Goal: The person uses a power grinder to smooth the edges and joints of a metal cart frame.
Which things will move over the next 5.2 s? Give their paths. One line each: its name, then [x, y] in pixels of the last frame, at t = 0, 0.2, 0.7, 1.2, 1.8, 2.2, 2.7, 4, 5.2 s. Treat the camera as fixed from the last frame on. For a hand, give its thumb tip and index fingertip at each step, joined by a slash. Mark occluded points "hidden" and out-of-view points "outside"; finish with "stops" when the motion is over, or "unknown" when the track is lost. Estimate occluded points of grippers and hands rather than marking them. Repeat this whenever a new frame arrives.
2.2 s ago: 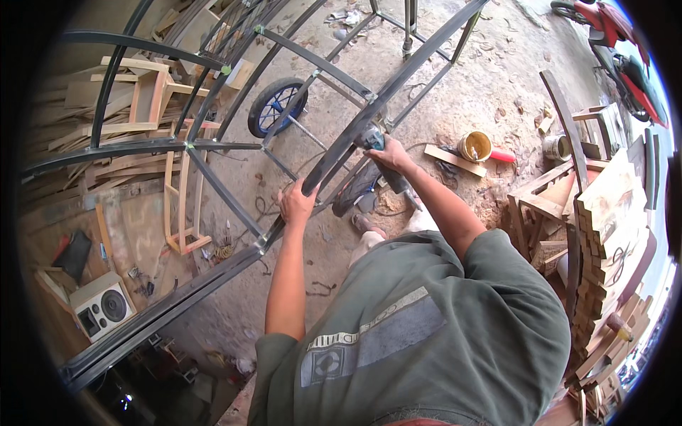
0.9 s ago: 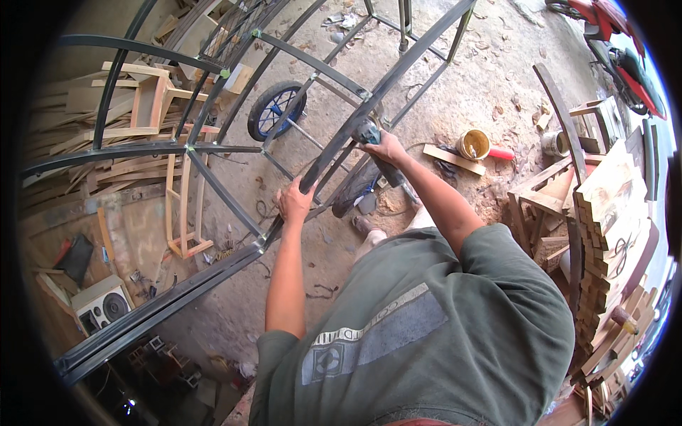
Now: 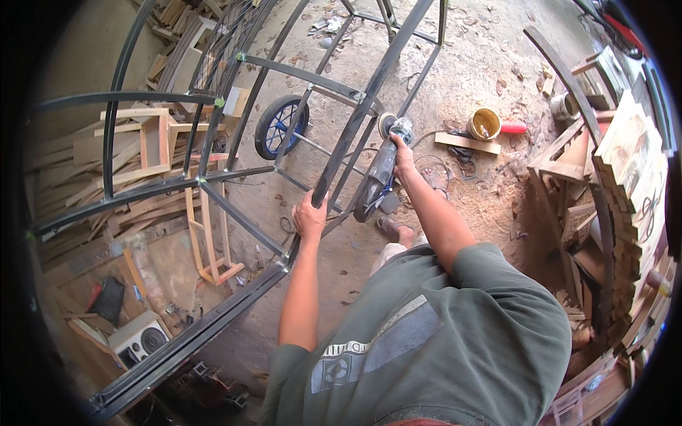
angle grinder: [388, 151] [385, 152] [383, 147] [384, 149] [447, 156] [463, 140] [467, 143] [444, 208] [389, 234]
left hand: [327, 196]/[313, 192] [327, 197]/[313, 193] [327, 195]/[314, 192] [327, 194]/[315, 193] [328, 195]/[315, 192] [328, 193]/[316, 191] [349, 209]/[319, 201] [398, 317]/[403, 318] [330, 354]/[333, 352]
right hand: [391, 134]/[389, 140] [391, 135]/[386, 142] [388, 136]/[380, 138] [388, 137]/[381, 140] [466, 139]/[445, 144] [471, 122]/[462, 126] [472, 117]/[461, 123] [444, 188]/[436, 188] [388, 221]/[391, 222]

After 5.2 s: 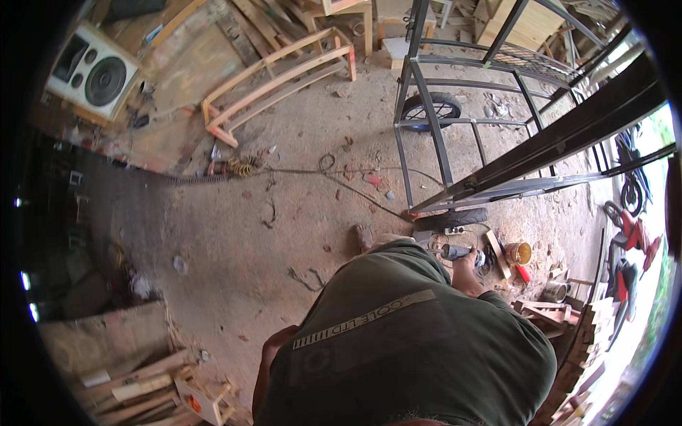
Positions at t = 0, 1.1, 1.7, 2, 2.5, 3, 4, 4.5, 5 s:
angle grinder: [460, 253] [367, 325] [343, 338] [348, 337] [353, 329] [357, 330] [376, 236] [435, 133] [446, 108]
left hand: [285, 311]/[287, 311] [112, 275]/[113, 298] [129, 274]/[132, 297] [140, 239]/[143, 262] [243, 215]/[240, 211] [274, 196]/[276, 199] [264, 193]/[264, 197] [287, 136]/[287, 139] outside
right hand: [476, 244]/[470, 247] [377, 330]/[374, 325] [357, 346]/[351, 343] [360, 344]/[353, 341] [369, 334]/[361, 334] [375, 334]/[371, 333] [394, 241]/[381, 228] [461, 132]/[440, 124] [470, 107]/[448, 103]

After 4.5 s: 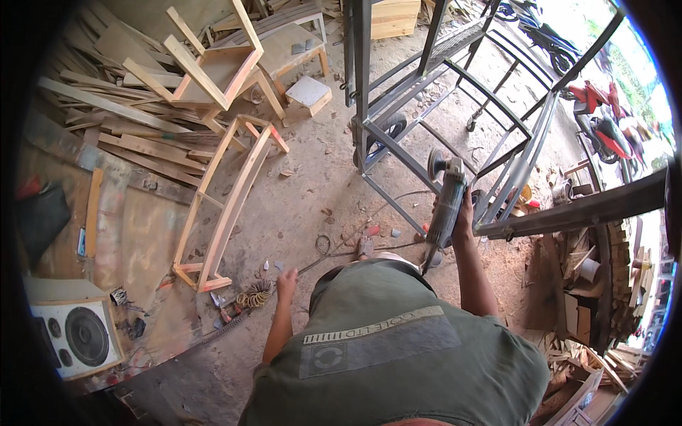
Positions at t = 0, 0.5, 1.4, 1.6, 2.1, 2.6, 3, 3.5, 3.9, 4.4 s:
angle grinder: [448, 200] [441, 167] [413, 124] [414, 123] [408, 136] [376, 151] [412, 165] [435, 196] [431, 223] [427, 287]
left hand: [295, 269]/[296, 270] [309, 92]/[301, 73] outside outside outside outside outside outside outside outside
right hand: [469, 187]/[445, 187] [461, 153]/[437, 158] [396, 108]/[400, 123] [395, 108]/[400, 123] [399, 132]/[407, 131] [374, 164]/[388, 152] [405, 167]/[416, 164] [437, 198]/[436, 191] [417, 229]/[432, 217] [417, 285]/[430, 285]

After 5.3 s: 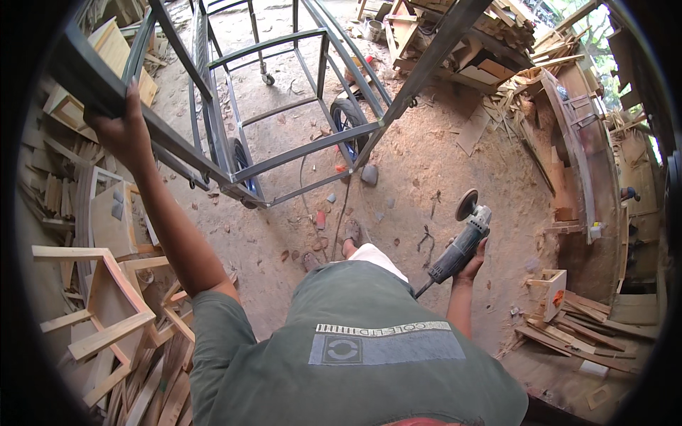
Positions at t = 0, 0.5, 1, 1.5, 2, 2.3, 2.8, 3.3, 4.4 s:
angle grinder: [462, 245] [477, 220] [496, 218] [495, 220] [496, 226] [505, 228] [505, 147] [462, 69] outside
left hand: [133, 79]/[103, 94] [355, 115]/[358, 113] [399, 109]/[401, 115] [397, 109]/[399, 113] [395, 108]/[397, 113] [395, 119]/[392, 126] [474, 147]/[462, 149] [461, 78]/[461, 89] [473, 1]/outside
right hand: [490, 238]/[469, 232] [502, 220]/[481, 211] [517, 220]/[500, 211] [515, 223]/[498, 214] [515, 230]/[500, 221] [521, 236]/[508, 227] [511, 145]/[503, 147] [461, 67]/[454, 69] [485, 78]/[486, 83]

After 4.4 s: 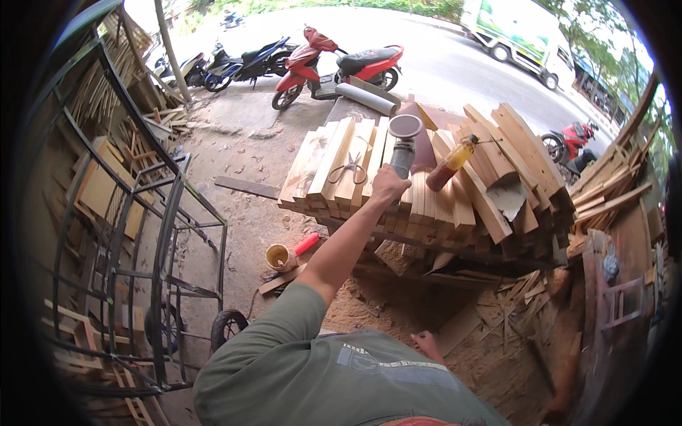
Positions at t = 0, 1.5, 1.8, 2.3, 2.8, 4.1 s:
angle grinder: [402, 154] [406, 169] [406, 169] [406, 169] [406, 169] hidden
metal shears with red loop handles: [350, 167] [286, 324] [238, 385] [201, 409] outside [149, 395]
left hand: [407, 183]/[386, 173] [314, 347]/[292, 328] [265, 396]/[231, 386] outside/[210, 425] outside/[170, 420] [145, 398]/[150, 393]
right hand: [412, 335]/[417, 338] [278, 338]/[276, 337] [235, 395]/[233, 394] [202, 417]/[202, 417] outside outside/[192, 425]

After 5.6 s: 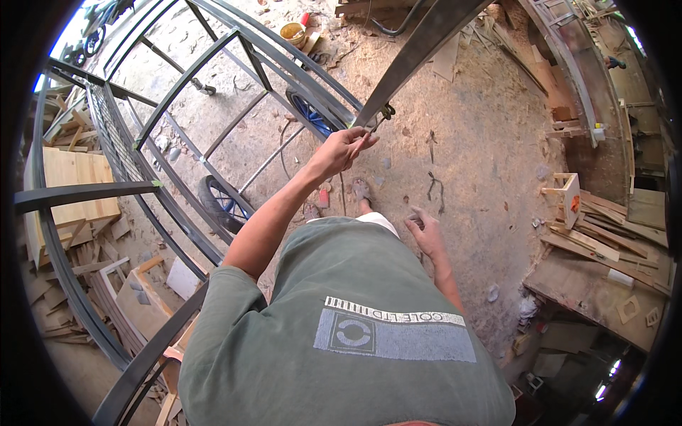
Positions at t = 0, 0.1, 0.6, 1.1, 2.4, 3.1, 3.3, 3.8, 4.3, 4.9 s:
metal shears with red loop handles: [365, 134] [370, 130] [373, 136] [371, 132] [357, 120] [354, 144] [363, 142] [357, 144] [371, 151] [373, 151]
left hand: [373, 136]/[373, 140] [372, 136]/[371, 137] [374, 142]/[373, 145] [366, 151]/[359, 133] [338, 131]/[350, 112] [354, 140]/[362, 143] [361, 144]/[366, 152] [351, 138]/[363, 146] [347, 160]/[359, 164] [311, 183]/[301, 176]
right hand: [406, 222]/[412, 209] [407, 220]/[413, 207] [380, 162]/[380, 158] [365, 142]/[359, 142] [347, 125]/[337, 127] [356, 133]/[365, 134] [370, 125]/[380, 126] [370, 121]/[365, 134] [380, 122]/[374, 134] [377, 130]/[379, 139]

